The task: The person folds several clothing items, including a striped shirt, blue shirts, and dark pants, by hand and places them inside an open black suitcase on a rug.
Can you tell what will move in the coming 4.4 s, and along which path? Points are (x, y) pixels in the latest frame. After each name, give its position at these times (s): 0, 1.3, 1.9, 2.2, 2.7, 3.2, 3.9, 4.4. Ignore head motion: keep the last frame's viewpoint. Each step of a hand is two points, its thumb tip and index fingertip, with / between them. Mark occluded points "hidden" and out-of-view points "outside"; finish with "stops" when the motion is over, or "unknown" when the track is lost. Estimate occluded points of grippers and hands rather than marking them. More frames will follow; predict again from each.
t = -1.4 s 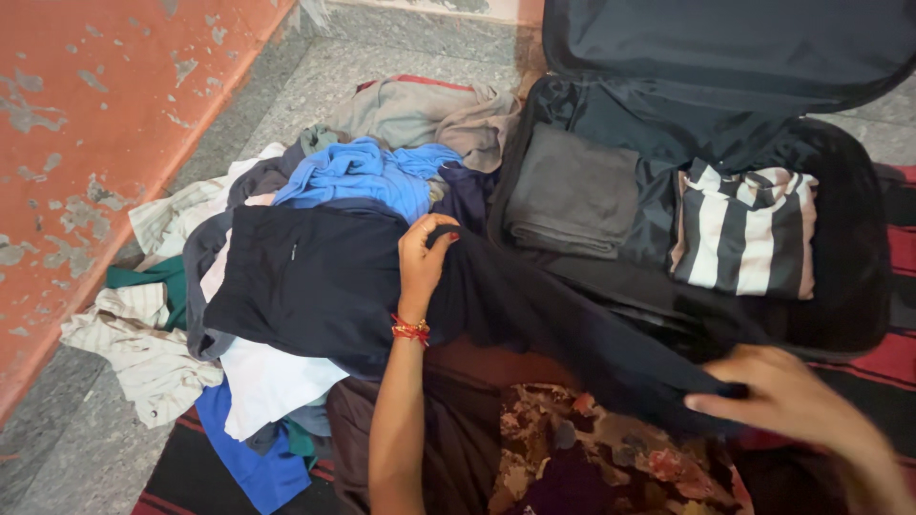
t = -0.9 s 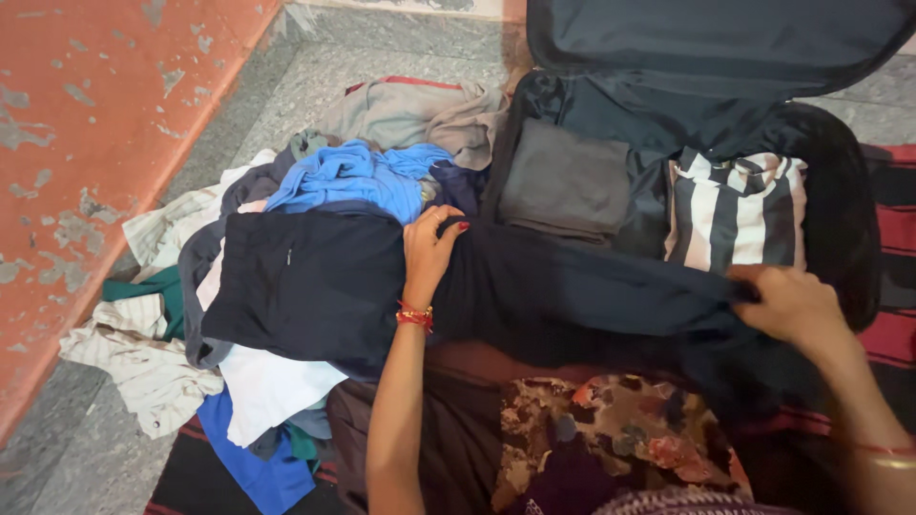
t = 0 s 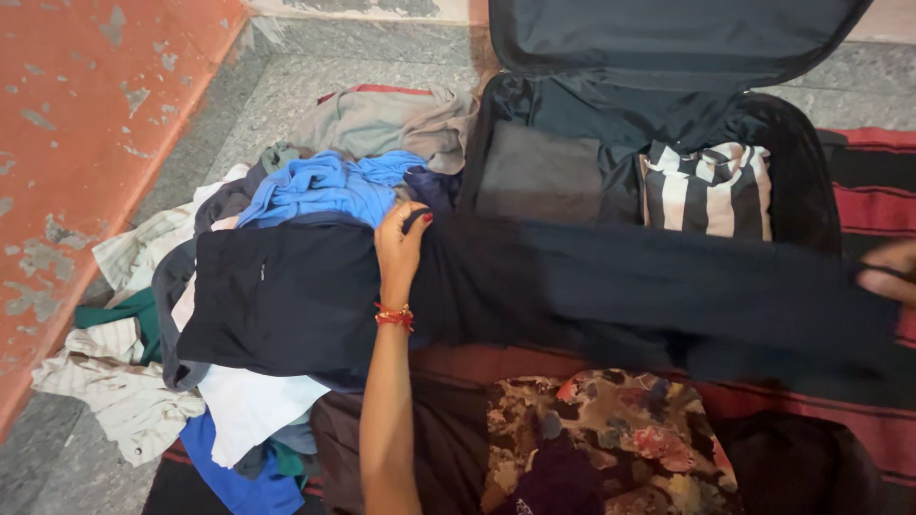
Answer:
left hand: (427, 217)/(422, 211) (429, 217)/(423, 214) (430, 217)/(424, 215) (429, 217)/(423, 215) (426, 219)/(421, 216) (434, 221)/(427, 219) (460, 276)/(450, 258) (531, 326)/(525, 313)
right hand: (809, 289)/(808, 275) (850, 258)/(853, 257) (607, 360)/(616, 337) (624, 360)/(627, 350) (764, 355)/(760, 332) (814, 269)/(823, 259) (510, 256)/(511, 237) (536, 256)/(515, 246)

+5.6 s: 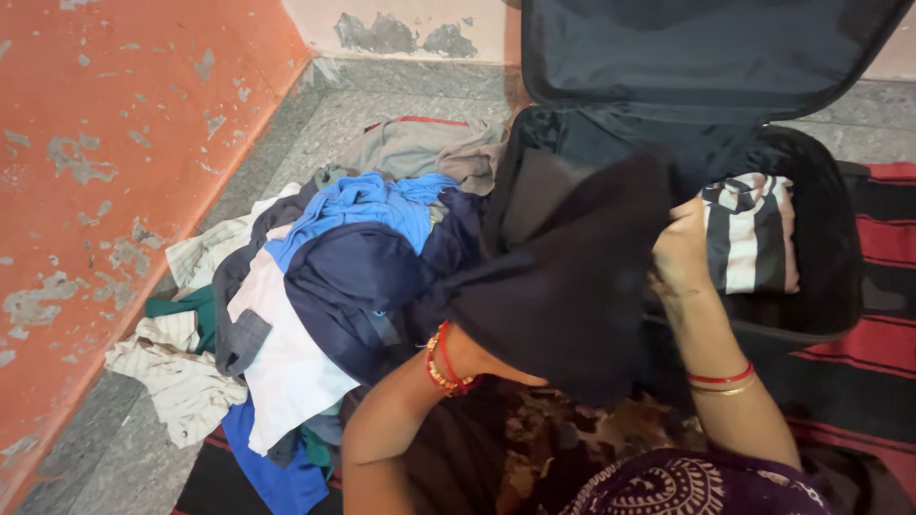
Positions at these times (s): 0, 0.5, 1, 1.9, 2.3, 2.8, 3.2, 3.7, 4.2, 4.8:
black pants: (572, 279) (570, 234) (542, 182) (531, 170) (510, 156) (394, 201) (372, 229) (412, 261) (412, 260) (400, 262)
left hand: (560, 320)/(572, 306) (570, 257)/(579, 241) (566, 248)/(575, 232) (583, 235)/(590, 218) (593, 215)/(598, 198) (370, 215)/(372, 200) (194, 249)/(194, 237) (271, 277)/(271, 265) (254, 282)/(253, 270) (257, 286)/(256, 274)
right hand: (628, 222)/(631, 180) (642, 215)/(681, 197) (535, 344)/(567, 268) (479, 401)/(482, 381) (404, 331)/(406, 312) (473, 386)/(463, 375) (511, 327)/(496, 300) (476, 308)/(483, 269) (511, 334)/(503, 281) (488, 264)/(489, 237)

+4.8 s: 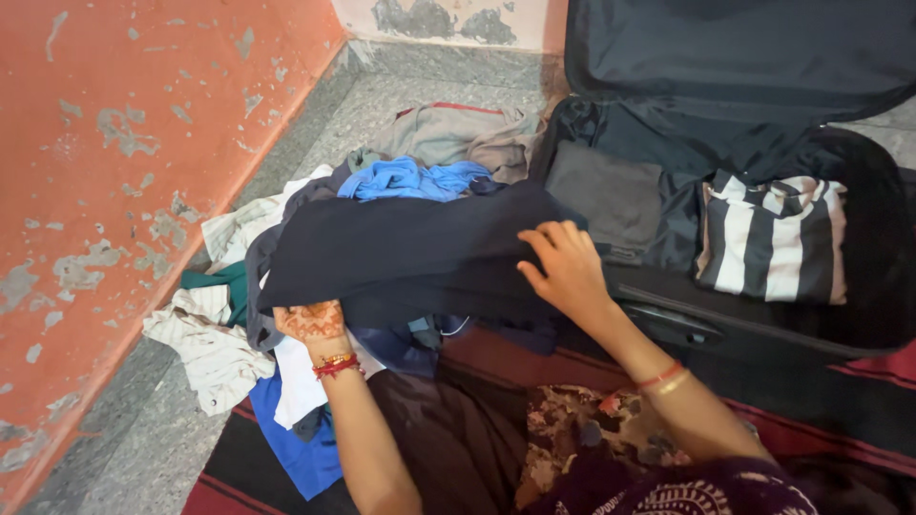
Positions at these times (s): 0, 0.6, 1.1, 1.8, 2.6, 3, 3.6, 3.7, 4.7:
black pants: (429, 257) (427, 259) (417, 262) (422, 263) (431, 268) (419, 252) (364, 274) (365, 274) (354, 262)
left hand: (286, 274)/(285, 262) (283, 276)/(282, 264) (282, 279)/(281, 266) (323, 316)/(290, 325) (486, 273)/(470, 233) (475, 261)/(457, 225) (276, 320)/(299, 278) (281, 313)/(299, 281) (411, 292)/(418, 279)
right hand: (522, 265)/(524, 237) (507, 301)/(509, 270) (506, 270)/(545, 202) (523, 266)/(564, 210) (561, 244)/(558, 236) (525, 211)/(526, 169) (375, 232)/(365, 198) (388, 242)/(374, 210) (422, 241)/(415, 208)

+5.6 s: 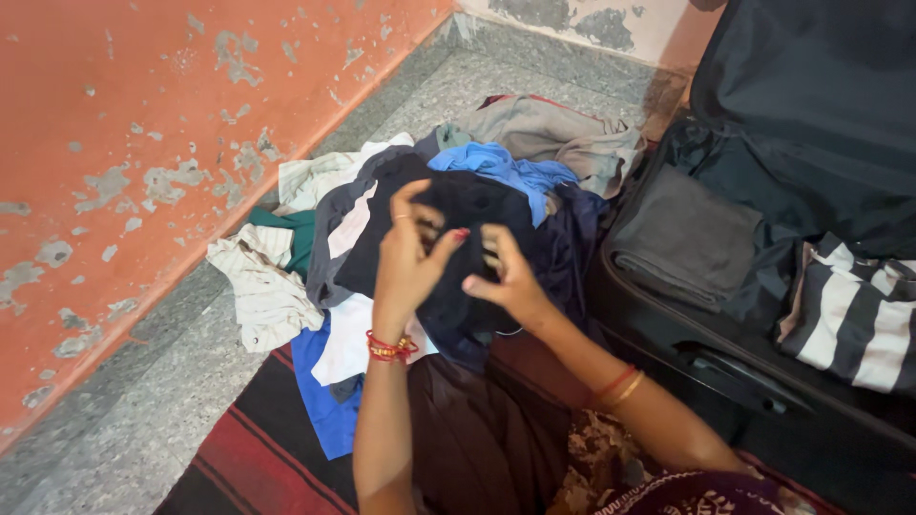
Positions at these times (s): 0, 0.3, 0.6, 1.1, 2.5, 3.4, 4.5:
black pants: (437, 243) (435, 235) (446, 232) (487, 237) (491, 243) (443, 238) (433, 239)
left hand: (459, 233)/(422, 186) (508, 226)/(494, 190) (517, 208)/(508, 179) (428, 201)/(428, 195) (474, 242)/(482, 212) (336, 228)/(368, 207) (438, 235)/(425, 187)
right hand: (468, 284)/(476, 237) (547, 229)/(529, 215) (562, 220)/(553, 204) (620, 210)/(619, 180) (619, 228)/(620, 196) (423, 245)/(417, 200) (484, 226)/(482, 218)

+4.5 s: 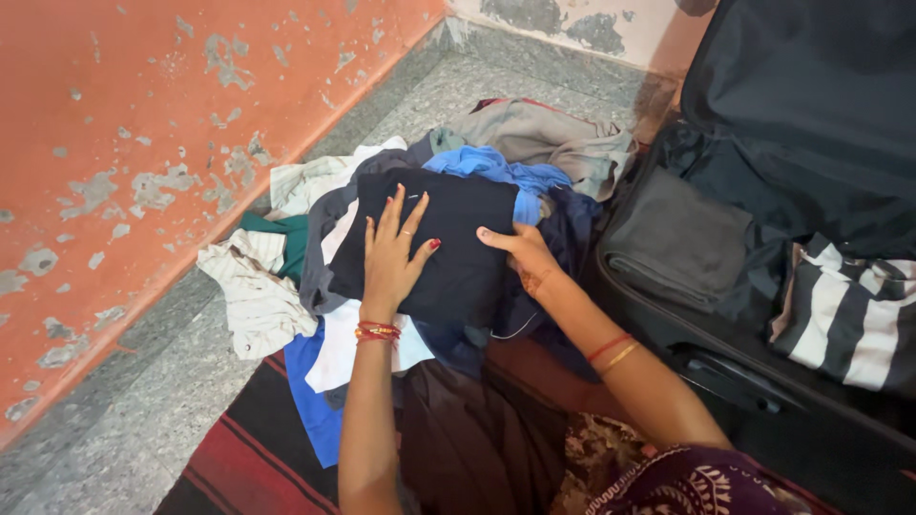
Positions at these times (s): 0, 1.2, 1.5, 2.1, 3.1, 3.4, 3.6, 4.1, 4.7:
black pants: (432, 246) (613, 305) (708, 284) (837, 298) (779, 279) (769, 282) stops
navy track pants with white piping: (565, 243) (565, 243) (565, 243) (565, 243) (565, 243) (565, 243) (565, 243) (539, 271) (556, 323)
left hand: (438, 242)/(425, 195) (584, 307)/(609, 278) (712, 279)/(733, 263) (742, 300)/(722, 279) (708, 276)/(730, 249) (700, 287)/(700, 280) (725, 303)/(719, 291) (495, 222)/(478, 188) (582, 314)/(565, 300)
right hand: (483, 233)/(481, 225) (649, 230)/(649, 182) (802, 287)/(826, 237) outside (809, 335)/(849, 293) (799, 344)/(797, 315) (798, 330)/(798, 308) (696, 326)/(689, 314) (698, 321)/(700, 307)

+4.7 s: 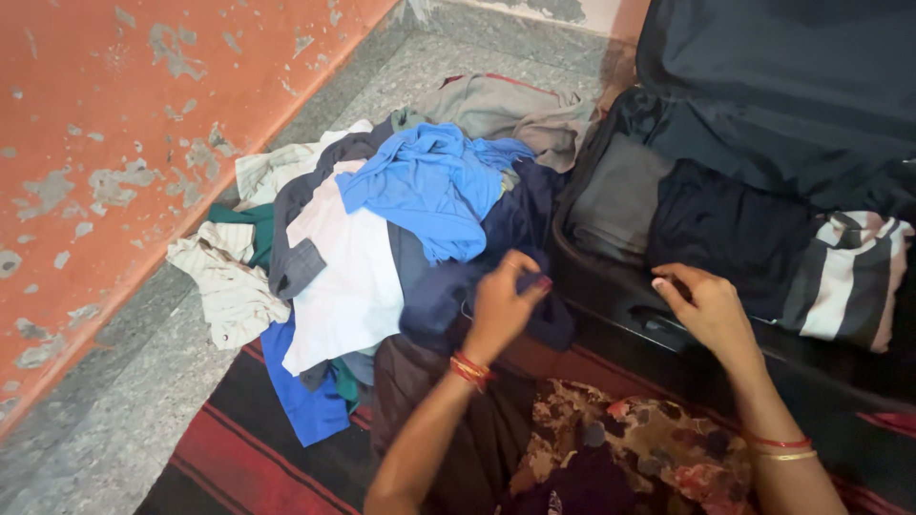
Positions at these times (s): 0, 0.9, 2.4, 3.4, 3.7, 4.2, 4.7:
navy track pants with white piping: (487, 279) (648, 338) (622, 309) (604, 292) (591, 288) (576, 408) (453, 206)
left hand: (547, 281)/(530, 269) (510, 253)/(480, 242) (611, 328)/(607, 254) (486, 225)/(484, 211) (452, 227)/(440, 215) (157, 291)/(118, 304) (310, 147)/(278, 123)
right hand: (658, 279)/(660, 266) (747, 347)/(756, 307) (673, 300)/(681, 256) (676, 299)/(678, 256) (695, 291)/(694, 267) (879, 280)/(875, 285) (523, 111)/(508, 79)

